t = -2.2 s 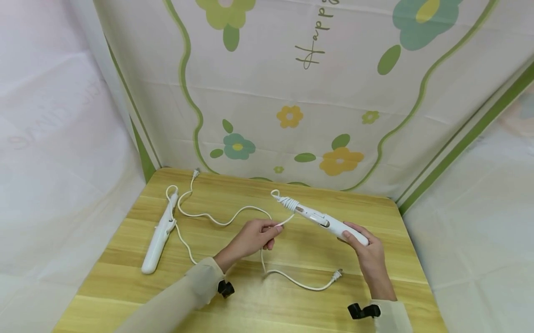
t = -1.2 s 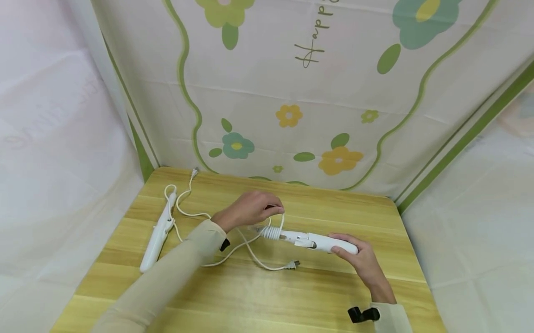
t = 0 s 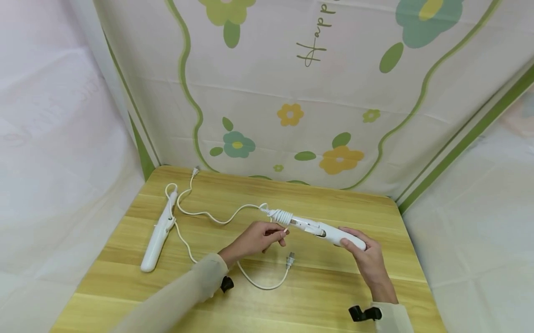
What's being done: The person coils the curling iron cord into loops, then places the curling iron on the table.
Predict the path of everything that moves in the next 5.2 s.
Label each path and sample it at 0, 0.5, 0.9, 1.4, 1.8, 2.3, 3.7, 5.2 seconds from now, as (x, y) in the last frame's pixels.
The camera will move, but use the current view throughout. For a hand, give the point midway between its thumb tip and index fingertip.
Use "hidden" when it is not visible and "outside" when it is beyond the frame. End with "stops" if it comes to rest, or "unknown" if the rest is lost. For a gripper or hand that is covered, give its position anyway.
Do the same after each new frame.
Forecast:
white corded curling iron: (320, 228) (327, 221) (322, 228) (314, 238) (315, 242) (316, 234) (322, 224) (318, 231)
left hand: (287, 239) (288, 237) (282, 226) (285, 217) (286, 224) (283, 228) (281, 224) (285, 231)

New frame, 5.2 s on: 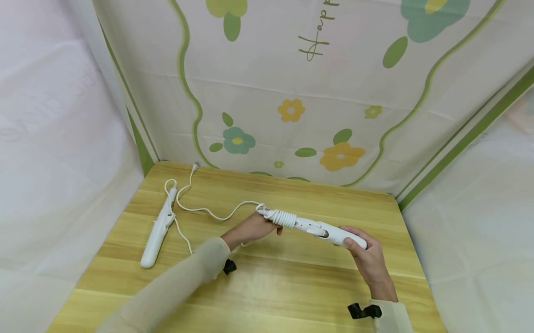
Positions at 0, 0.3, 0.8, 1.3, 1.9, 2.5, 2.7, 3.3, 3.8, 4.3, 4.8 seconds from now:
white corded curling iron: (319, 228) (319, 226) (322, 222) (323, 222) (311, 241) (318, 233) (320, 229) (320, 227) (314, 235) (309, 244) (312, 247)
left hand: (286, 228) (290, 236) (290, 236) (286, 230) (286, 218) (285, 232) (293, 232) (288, 248) (282, 243) (288, 240) (291, 236)
right hand: (345, 236) (344, 235) (344, 231) (344, 232) (337, 244) (345, 239) (346, 236) (342, 234) (338, 240) (334, 247) (339, 248)

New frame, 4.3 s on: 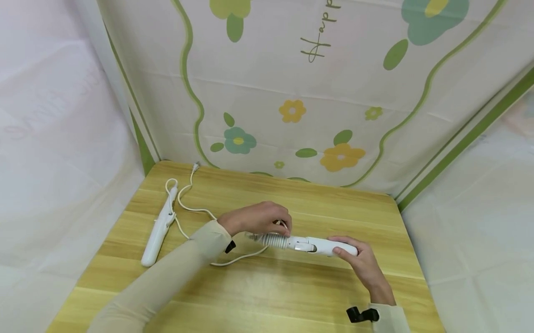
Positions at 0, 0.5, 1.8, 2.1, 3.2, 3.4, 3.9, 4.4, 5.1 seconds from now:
white corded curling iron: (310, 244) (312, 246) (315, 233) (315, 237) (327, 245) stops
left hand: (289, 239) (292, 236) (295, 236) (296, 236) (314, 238) (314, 239) (310, 242) (303, 236) (279, 228)
right hand: (334, 247) (339, 247) (335, 242) (334, 248) (341, 261) (342, 261) (340, 261) (338, 250) (317, 226)

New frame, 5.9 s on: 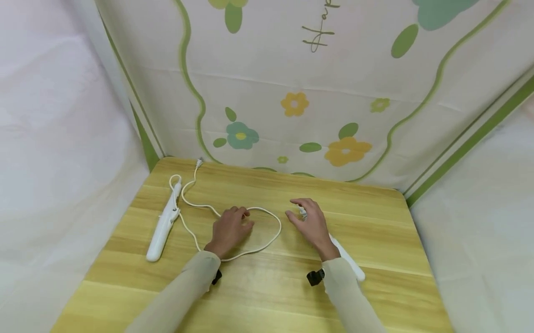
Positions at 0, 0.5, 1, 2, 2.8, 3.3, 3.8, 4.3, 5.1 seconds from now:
white corded curling iron: (165, 222) (165, 222) (165, 222) (166, 220) (168, 217) (167, 221) (185, 224) (192, 225) (196, 210)
left hand: (250, 221) (233, 224) (208, 227) (162, 232) (154, 233) (151, 235) (164, 234) (172, 234) (176, 223)
right hand: (288, 208) (276, 205) (261, 203) (244, 205) (236, 208) (232, 207) (231, 201) (232, 206) (232, 191)

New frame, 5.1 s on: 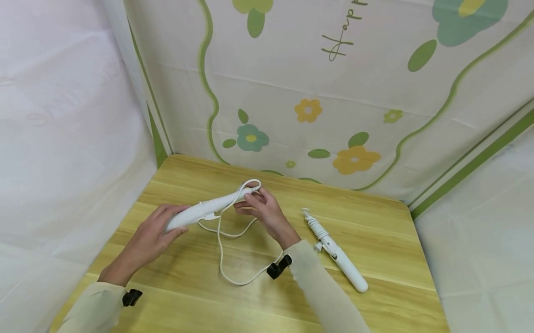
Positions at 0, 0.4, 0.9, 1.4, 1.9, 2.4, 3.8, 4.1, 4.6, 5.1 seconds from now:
white corded curling iron: (205, 209) (207, 211) (194, 208) (198, 229) (195, 230) (195, 212) (203, 223) (203, 217) (203, 223) (205, 238)
left hand: (185, 220) (186, 222) (175, 220) (177, 236) (178, 237) (175, 224) (186, 232) (183, 227) (182, 230) (186, 243)
right hand: (242, 192) (236, 193) (239, 198) (250, 201) (254, 211) (249, 219) (248, 225) (251, 227) stops

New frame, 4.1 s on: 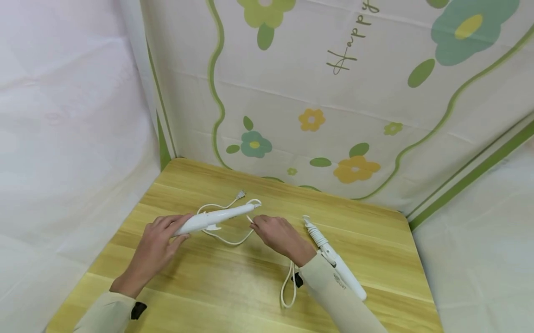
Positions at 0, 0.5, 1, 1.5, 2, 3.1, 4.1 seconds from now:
white corded curling iron: (207, 219) (206, 225) (208, 240) (211, 237) (212, 223) (209, 235) (212, 237)
left hand: (187, 228) (186, 231) (189, 244) (193, 242) (191, 230) (189, 240) (194, 242)

